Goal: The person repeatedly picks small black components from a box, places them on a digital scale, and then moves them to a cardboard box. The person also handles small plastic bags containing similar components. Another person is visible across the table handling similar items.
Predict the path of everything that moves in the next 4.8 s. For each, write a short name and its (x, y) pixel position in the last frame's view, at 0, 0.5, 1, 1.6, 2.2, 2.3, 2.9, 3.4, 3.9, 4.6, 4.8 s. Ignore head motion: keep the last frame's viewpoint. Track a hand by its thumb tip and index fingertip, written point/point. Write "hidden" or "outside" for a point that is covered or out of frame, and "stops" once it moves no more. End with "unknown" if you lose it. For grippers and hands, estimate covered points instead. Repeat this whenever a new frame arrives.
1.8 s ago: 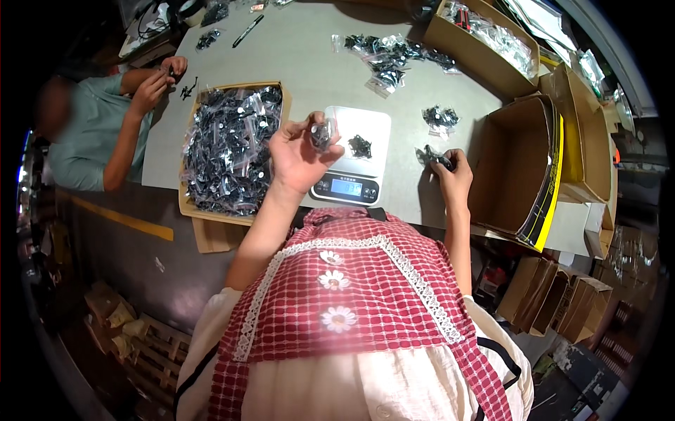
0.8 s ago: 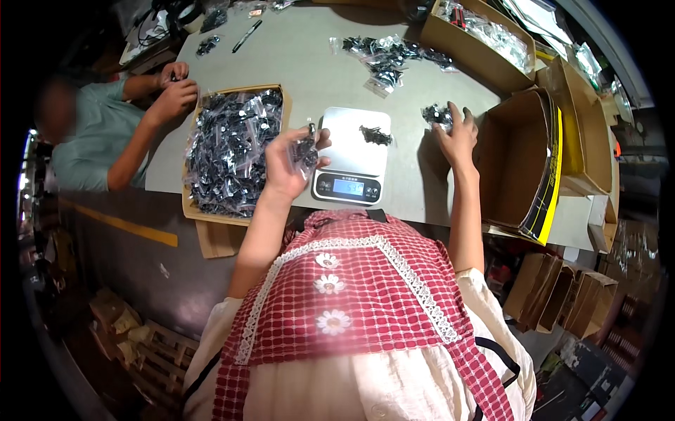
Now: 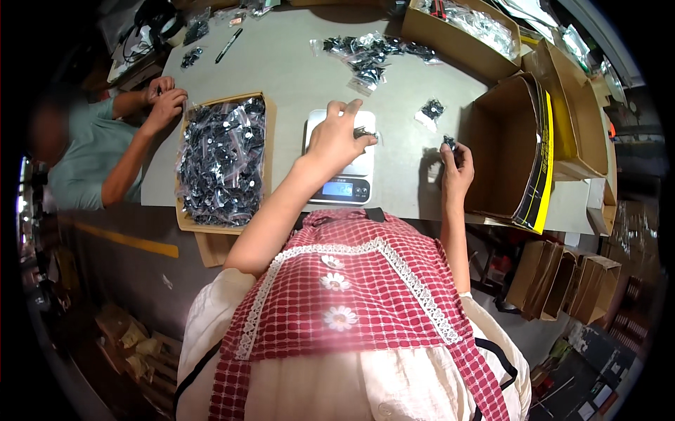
small bag of black parts: (363, 134) (314, 125) (304, 144) hidden hidden hidden hidden hidden hidden hidden hidden
small bag of black parts: (449, 144) (357, 138) (357, 138) (360, 140) hidden hidden hidden hidden hidden hidden hidden
small bag of black parts: (431, 109) (424, 115) (428, 143) (431, 144) (342, 141) (342, 141) (342, 141) (344, 135) (297, 149) hidden hidden
small bag of black parts: hidden hidden hidden hidden hidden hidden hidden (461, 114) (351, 140) (360, 138) (351, 137)
small bag of black parts: hidden hidden hidden hidden hidden hidden hidden hidden (431, 134) (435, 136) (407, 137)
left hand: (371, 140)/(360, 103) (313, 122)/(315, 125) (298, 102)/(302, 134) (365, 148)/(368, 131) (213, 139)/(202, 127) (224, 140)/(211, 135) (202, 139)/(203, 128) (345, 139)/(342, 113) (286, 133)/(298, 127) (370, 146)/(348, 123) (356, 143)/(337, 135)
right hand: (445, 146)/(448, 145) (410, 116)/(425, 98) (434, 130)/(438, 128) (433, 135)/(437, 133) (384, 109)/(381, 96) (387, 87)/(387, 74) (412, 110)/(413, 94) (465, 111)/(457, 118) (431, 138)/(442, 121) (433, 136)/(446, 141) (410, 137)/(423, 140)

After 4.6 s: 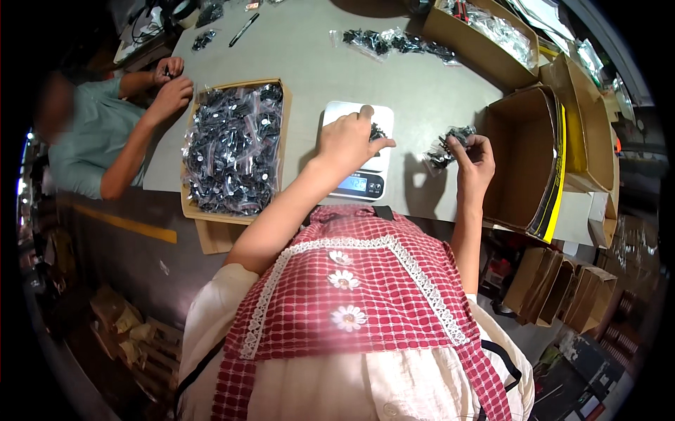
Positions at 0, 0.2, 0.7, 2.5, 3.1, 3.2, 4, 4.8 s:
small bag of black parts: (377, 133) (367, 131) (321, 123) hidden hidden hidden hidden hidden
small bag of black parts: (457, 139) (431, 137) (349, 132) hidden hidden hidden hidden hidden
small bag of black parts: (438, 158) (438, 158) (443, 160) (365, 132) (378, 130) hidden hidden hidden
small bag of black parts: hidden (467, 134) (467, 134) (464, 134) (454, 135) (418, 131) (356, 140) (359, 138)
left hand: (387, 142)/(365, 117) (371, 138)/(353, 128) (301, 115)/(330, 103) (241, 117)/(227, 103) (380, 139)/(386, 115) (365, 139)/(369, 122) (242, 155)/(231, 133) (354, 142)/(358, 122)
right hand: (451, 138)/(462, 144) (428, 137)/(441, 141) (441, 174)/(447, 150) (476, 134)/(486, 124) (446, 138)/(451, 133) (416, 140)/(420, 123) (409, 63)/(411, 50) (421, 127)/(427, 107)

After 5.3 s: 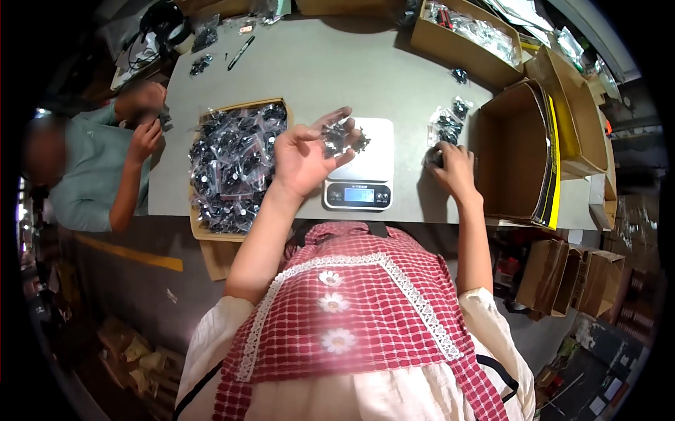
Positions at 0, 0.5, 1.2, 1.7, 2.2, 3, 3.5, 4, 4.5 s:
small bag of black parts: (360, 141) (360, 137) (333, 133) hidden hidden hidden hidden hidden hidden
small bag of black parts: (435, 159) (422, 137) (360, 144) (355, 145) hidden hidden hidden hidden hidden
small bag of black parts: hidden hidden (460, 170) (417, 143) (356, 144) (341, 135) hidden hidden hidden
small bag of black parts: hidden hidden (447, 138) (447, 138) (442, 136) (372, 157) (372, 157) (369, 158) (302, 158)
small bag of black parts: hidden hidden (444, 120) (444, 120) (444, 120) (440, 119) (436, 155) (437, 141) (359, 148)
small bag of black parts: (461, 107) (461, 107) (461, 107) (461, 107) (461, 107) (461, 107) (461, 107) (461, 107) (437, 120)
left hand: (320, 131)/(347, 113) (365, 150)/(343, 126) (349, 139)/(357, 112) (355, 151)/(351, 134) (246, 165)/(239, 138) (351, 141)/(342, 133) (351, 136)/(351, 132) (366, 168)/(367, 143) (274, 149)/(281, 158)
right hand: (433, 165)/(438, 150) (414, 141)/(427, 127) (456, 168)/(463, 161) (413, 148)/(416, 134) (434, 147)/(447, 127) (431, 125)/(436, 120) (436, 153)/(442, 144) (440, 145)/(441, 124) (433, 125)/(438, 114)

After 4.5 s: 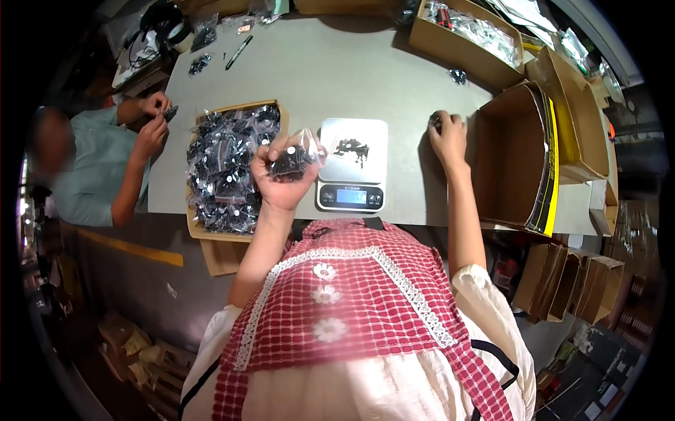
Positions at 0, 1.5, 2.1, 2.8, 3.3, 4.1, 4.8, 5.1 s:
small bag of black parts: (436, 121) (367, 147) (364, 150) hidden hidden hidden hidden hidden
small bag of black parts: (458, 76) (434, 114) (405, 149) (354, 153) stops
left hand: (268, 149)/(275, 159) (231, 145)/(215, 130) (365, 159)/(362, 136) (239, 123)/(225, 114) (226, 175)/(223, 156) (215, 188)/(197, 169) (220, 195)/(200, 166) (218, 147)/(209, 120)
right hand: (432, 126)/(437, 115) (429, 115)/(434, 103) (405, 159)/(409, 136) (428, 138)/(423, 131) (417, 156)/(409, 146) (229, 151)/(218, 134) (253, 144)/(247, 119) (250, 151)/(251, 117)

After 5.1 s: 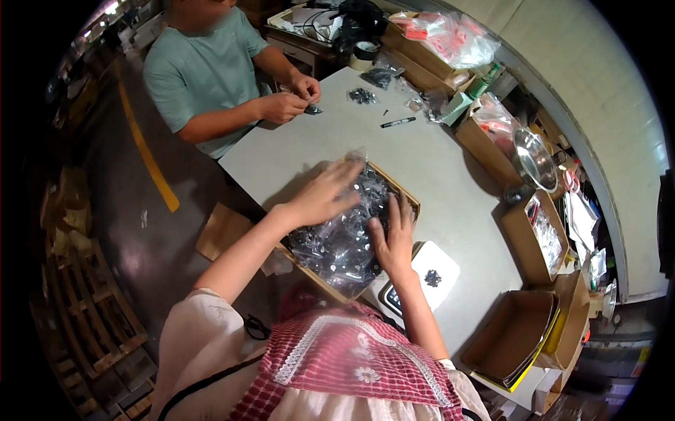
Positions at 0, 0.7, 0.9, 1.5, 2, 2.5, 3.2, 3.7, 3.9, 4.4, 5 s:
cardboard box full of bagged parts: (346, 228) (346, 228) (346, 228) (350, 223) (349, 218) (356, 172) (362, 173) stops
white digital scale: (421, 281) (421, 281) (421, 281) (421, 281) (421, 281) (421, 281) (421, 281) (421, 281) (421, 281) (428, 278) (470, 281)
small bag of black parts: (432, 278) (432, 278) (432, 278) (432, 278) (432, 278) (432, 278) (432, 278) (433, 262) (436, 191) hidden hidden
left hand: (360, 196)/(362, 165) (356, 217)/(363, 183) (348, 204)/(350, 179) (331, 251)/(323, 217) (337, 238)/(328, 214) (346, 174)/(341, 151) (341, 163)/(338, 143) (345, 166)/(340, 145) (343, 166)/(334, 144) (339, 166)/(327, 146) (371, 100)/(365, 90)
right hand: (373, 220)/(391, 195) (377, 178)/(384, 160) (361, 170)/(357, 158) (401, 212)/(407, 203) (366, 224)/(372, 202) (376, 163)/(383, 145) (459, 275)/(464, 262) (428, 268)/(433, 252) (432, 206)/(441, 190) (394, 298)/(393, 283) (395, 280)/(394, 268)

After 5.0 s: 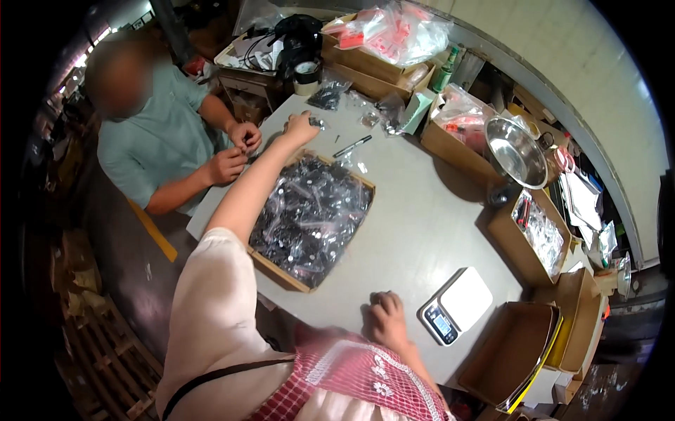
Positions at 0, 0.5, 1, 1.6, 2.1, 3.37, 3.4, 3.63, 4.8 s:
small bag of black parts: (315, 123) (317, 129) (403, 143) (425, 245) (413, 294) stops
small bag of black parts: hidden hidden hidden hidden (380, 285) (408, 287) (412, 287) (412, 306) (394, 316)
small bag of black parts: hidden hidden hidden hidden (377, 265) (376, 265) (376, 265) (377, 263) (398, 297)
left hand: (319, 128)/(312, 117) (322, 129)/(313, 126) (398, 148)/(402, 150) (408, 245)/(424, 237) (377, 272)/(388, 248) (396, 246)/(393, 229) (396, 252)/(394, 233) (374, 269)/(374, 256) (396, 294)/(395, 280)
right hand: (371, 318)/(368, 308) (377, 317)/(374, 309) (379, 316)/(373, 308) (470, 304)/(487, 298) (415, 296)/(428, 274) (416, 291)/(412, 281) (422, 293)/(415, 283) (422, 302)/(410, 299) (404, 316)/(399, 309)

